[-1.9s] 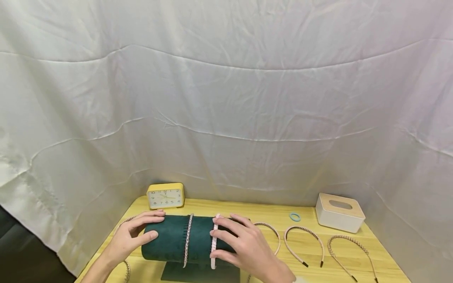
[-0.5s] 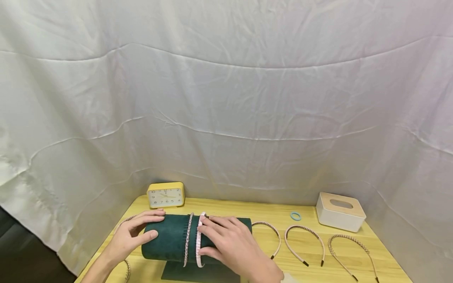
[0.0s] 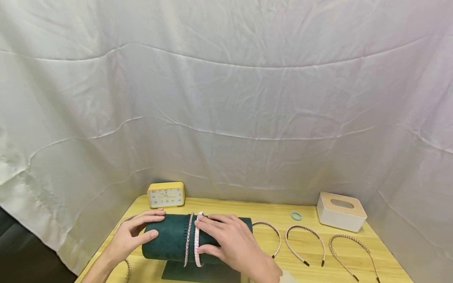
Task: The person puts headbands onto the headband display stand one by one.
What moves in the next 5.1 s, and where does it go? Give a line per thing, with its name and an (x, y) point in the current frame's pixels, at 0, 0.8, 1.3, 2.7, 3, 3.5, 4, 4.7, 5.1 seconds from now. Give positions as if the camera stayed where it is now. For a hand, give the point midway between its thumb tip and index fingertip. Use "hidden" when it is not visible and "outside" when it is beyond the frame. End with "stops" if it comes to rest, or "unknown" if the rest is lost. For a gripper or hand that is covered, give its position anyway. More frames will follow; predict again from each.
thin pink toothed headband: (255, 278) (255, 278) (255, 278) (255, 278) (255, 278) (255, 278) (273, 270) (276, 269) (280, 267)
right hand: (197, 237) (195, 236) (212, 231) (276, 233) (281, 245) (283, 264) (282, 273) (283, 271) (285, 267)

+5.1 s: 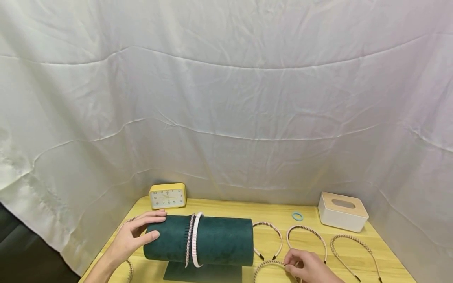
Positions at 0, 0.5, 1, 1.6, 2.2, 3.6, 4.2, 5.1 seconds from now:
thin pink toothed headband: (273, 264) (273, 262) (274, 261) (274, 260) (273, 260) (274, 239) (261, 239) (253, 240)
right hand: (286, 267) (288, 264) (286, 262) (285, 260) (282, 259) (278, 243) (265, 243) (253, 236)

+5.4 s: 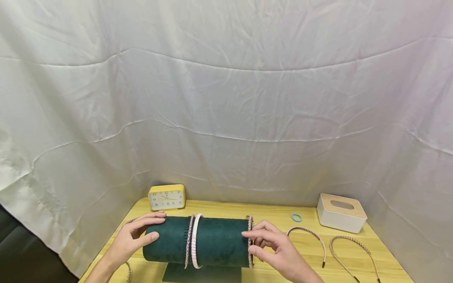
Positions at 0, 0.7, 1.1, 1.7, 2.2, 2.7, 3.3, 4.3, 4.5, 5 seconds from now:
thin pink toothed headband: (250, 241) (247, 242) (245, 242) (232, 243) (224, 242) (216, 241) (210, 241) (205, 241) stops
right hand: (249, 239) (249, 239) (247, 240) (234, 241) (225, 239) (217, 239) (212, 239) (210, 240) (209, 239) (208, 231)

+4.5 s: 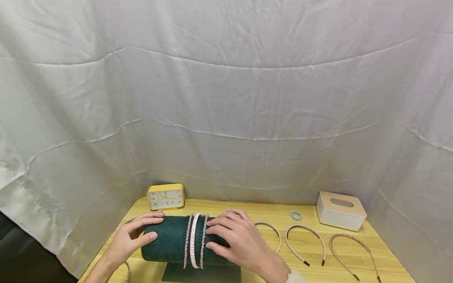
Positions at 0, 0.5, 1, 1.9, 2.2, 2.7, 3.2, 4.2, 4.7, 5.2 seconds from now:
right hand: (208, 239) (207, 231) (205, 228) (218, 221) (233, 217) (261, 214) (289, 216) (343, 220) (354, 227) (357, 235)

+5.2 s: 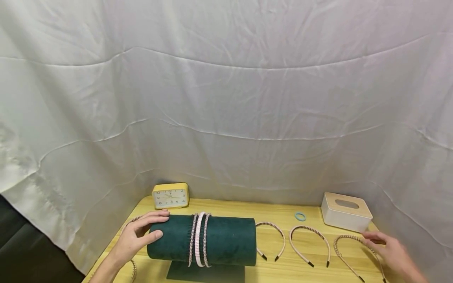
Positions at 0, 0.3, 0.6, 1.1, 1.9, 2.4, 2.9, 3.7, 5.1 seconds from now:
right hand: (363, 236) (362, 240) (363, 242) (368, 243) stops

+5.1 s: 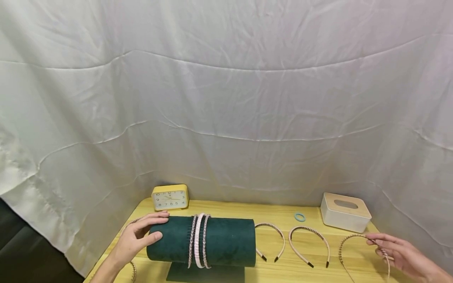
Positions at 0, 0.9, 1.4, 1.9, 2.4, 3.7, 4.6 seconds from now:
thin pink toothed headband: (364, 237) (357, 222) (346, 217) (327, 218) (308, 218) (262, 238) (254, 241)
right hand: (374, 239) (362, 228) (349, 223) (331, 223) (311, 224) (263, 236) (255, 235)

